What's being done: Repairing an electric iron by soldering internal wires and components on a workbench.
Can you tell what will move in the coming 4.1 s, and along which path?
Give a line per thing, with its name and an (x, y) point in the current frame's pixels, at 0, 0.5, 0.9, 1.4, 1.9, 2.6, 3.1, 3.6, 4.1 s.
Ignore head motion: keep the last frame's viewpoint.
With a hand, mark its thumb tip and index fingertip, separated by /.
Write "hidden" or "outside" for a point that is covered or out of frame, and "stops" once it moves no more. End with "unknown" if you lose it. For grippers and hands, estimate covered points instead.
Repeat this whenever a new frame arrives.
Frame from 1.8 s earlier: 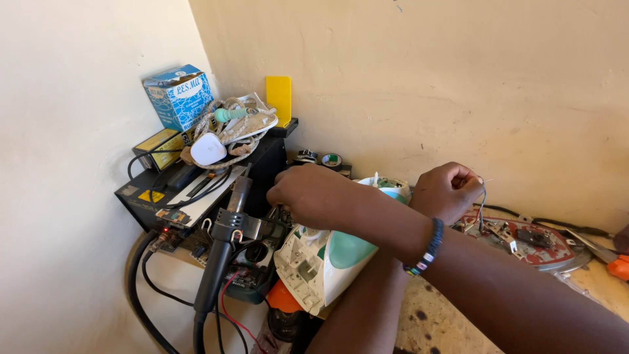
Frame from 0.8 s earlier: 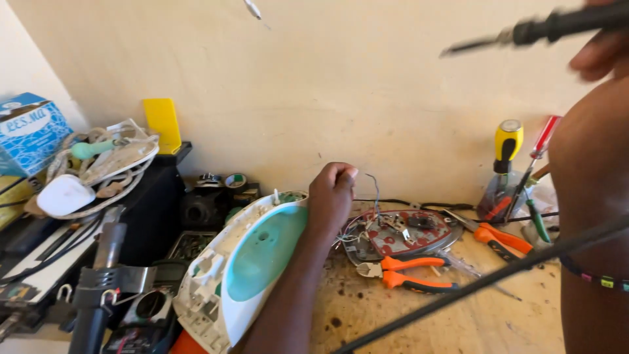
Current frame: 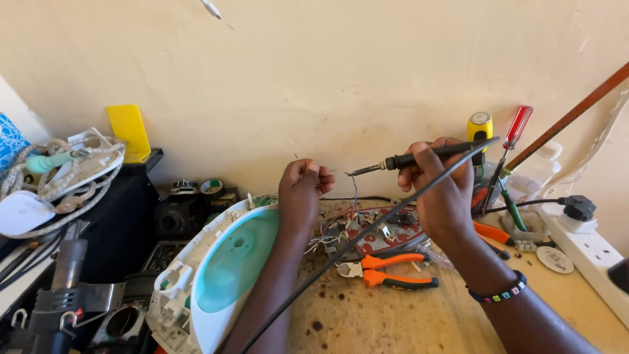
black soldering iron: (411, 159) (424, 158) (373, 161) (319, 175) (321, 173) (388, 147) (409, 161) (430, 168) (415, 184)
thin silver solder wire: (334, 172) (331, 172) hidden hidden hidden (329, 172) (337, 173) (337, 179) (345, 199)
left hand: (312, 166)/(320, 165) (313, 169)/(317, 171) (282, 177)/(285, 183) (294, 185)/(293, 184) (293, 189)/(292, 187) (303, 176)/(306, 180) (321, 181)/(333, 175) (330, 186)/(333, 180) (337, 196)/(339, 196)
right hand: (419, 146)/(431, 147) (429, 146)/(445, 147) (371, 156)/(384, 153) (320, 168)/(328, 168) (319, 172)/(325, 171) (379, 141)/(396, 136) (403, 167)/(410, 155) (428, 157)/(437, 157) (411, 175)/(420, 173)

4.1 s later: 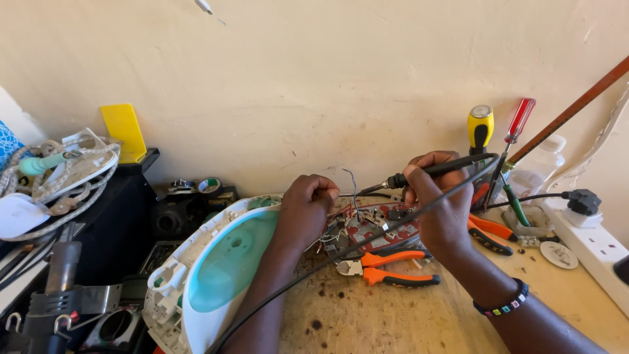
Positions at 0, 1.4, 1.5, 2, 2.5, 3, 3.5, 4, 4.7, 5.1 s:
left hand: (334, 191)/(337, 190) (335, 197)/(338, 197) (336, 198)/(339, 197) (337, 198)/(339, 197) (335, 195)/(339, 196) (338, 199)/(343, 200) (340, 202)/(343, 204) stops
right hand: (409, 168)/(418, 166) (400, 174)/(406, 174) (400, 174)/(407, 174) (400, 174)/(406, 173) (415, 166)/(422, 167) (422, 168)/(427, 166) (415, 171)/(421, 169) (408, 175)/(416, 172) (405, 175)/(413, 173) (402, 177)/(410, 174)

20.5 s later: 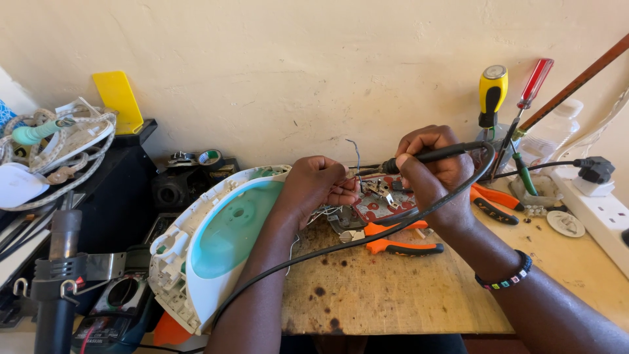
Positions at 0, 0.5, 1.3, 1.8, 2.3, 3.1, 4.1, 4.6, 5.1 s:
black soldering iron: (409, 161) (408, 161) (411, 159) (414, 158) (413, 158) (410, 158) (407, 159) (420, 138) (259, 92)
left hand: (348, 170)/(350, 175) (348, 170)/(350, 175) (347, 169)/(349, 176) (347, 169)/(349, 175) (348, 171)/(350, 174) (350, 173)/(352, 176) (348, 171)/(351, 173) (342, 167)/(347, 169) (366, 164)/(374, 166)
right hand: (400, 155)/(410, 154) (399, 157)/(410, 155) (406, 154)/(415, 153) (407, 155)/(416, 154) (406, 154)/(416, 153) (403, 155)/(413, 154) (400, 154)/(407, 153) (409, 130)/(420, 130) (247, 91)/(251, 90)

